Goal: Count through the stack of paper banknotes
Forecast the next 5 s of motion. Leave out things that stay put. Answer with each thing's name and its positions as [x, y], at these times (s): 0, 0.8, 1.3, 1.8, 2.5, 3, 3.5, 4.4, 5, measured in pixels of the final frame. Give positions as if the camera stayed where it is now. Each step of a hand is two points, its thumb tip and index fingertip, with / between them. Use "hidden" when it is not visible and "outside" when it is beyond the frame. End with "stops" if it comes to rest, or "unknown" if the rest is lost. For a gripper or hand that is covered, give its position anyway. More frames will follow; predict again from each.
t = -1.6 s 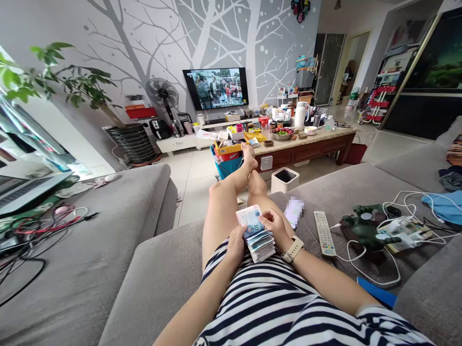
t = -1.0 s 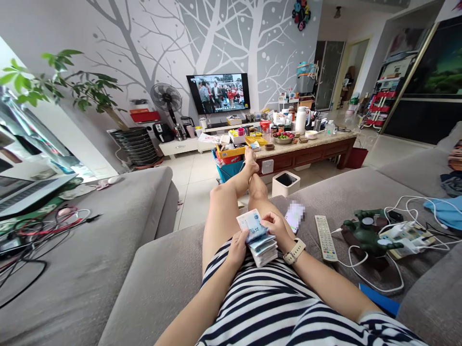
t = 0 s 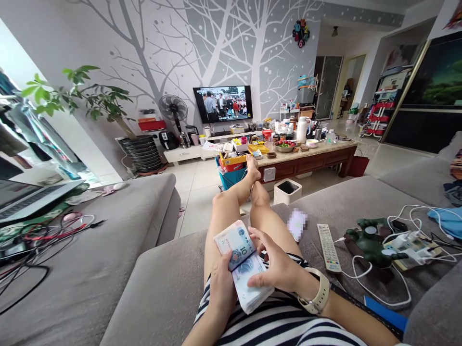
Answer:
left hand: [232, 252]/[237, 250] [240, 252]/[247, 251] [238, 249]/[245, 250] [240, 251]/[243, 247] [238, 252]/[240, 254] [238, 251]/[240, 258] [241, 252]/[241, 259] [243, 253]/[240, 264] [237, 248]/[239, 255]
right hand: [248, 288]/[249, 230] [256, 241]/[263, 247] [255, 250]/[262, 254] [262, 242]/[259, 254] [259, 242]/[263, 251] [259, 244]/[260, 252] [258, 244]/[259, 252] [260, 239]/[263, 246] [258, 242]/[262, 251]

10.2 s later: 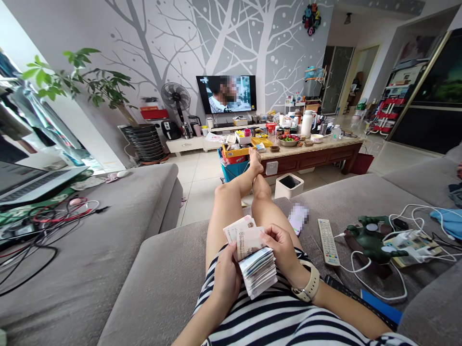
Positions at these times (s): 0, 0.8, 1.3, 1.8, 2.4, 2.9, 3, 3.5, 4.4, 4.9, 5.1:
left hand: [238, 241]/[241, 239] [239, 242]/[242, 242] [242, 242]/[244, 239] [242, 242]/[244, 243] [240, 242]/[242, 245] [239, 241]/[241, 247] [240, 242]/[240, 248] [240, 241]/[243, 246] [243, 242]/[245, 240] stops

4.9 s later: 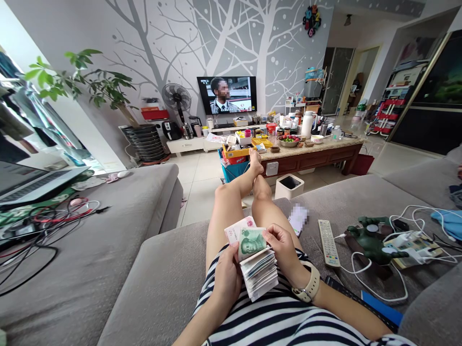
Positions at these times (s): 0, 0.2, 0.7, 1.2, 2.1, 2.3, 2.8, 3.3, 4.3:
right hand: [263, 232]/[267, 242] [263, 233]/[267, 242] [264, 234]/[266, 243] [263, 233]/[264, 242] [263, 233]/[267, 231] [263, 232]/[265, 239] [263, 234]/[266, 242] [263, 235]/[265, 243] [265, 233]/[265, 246]

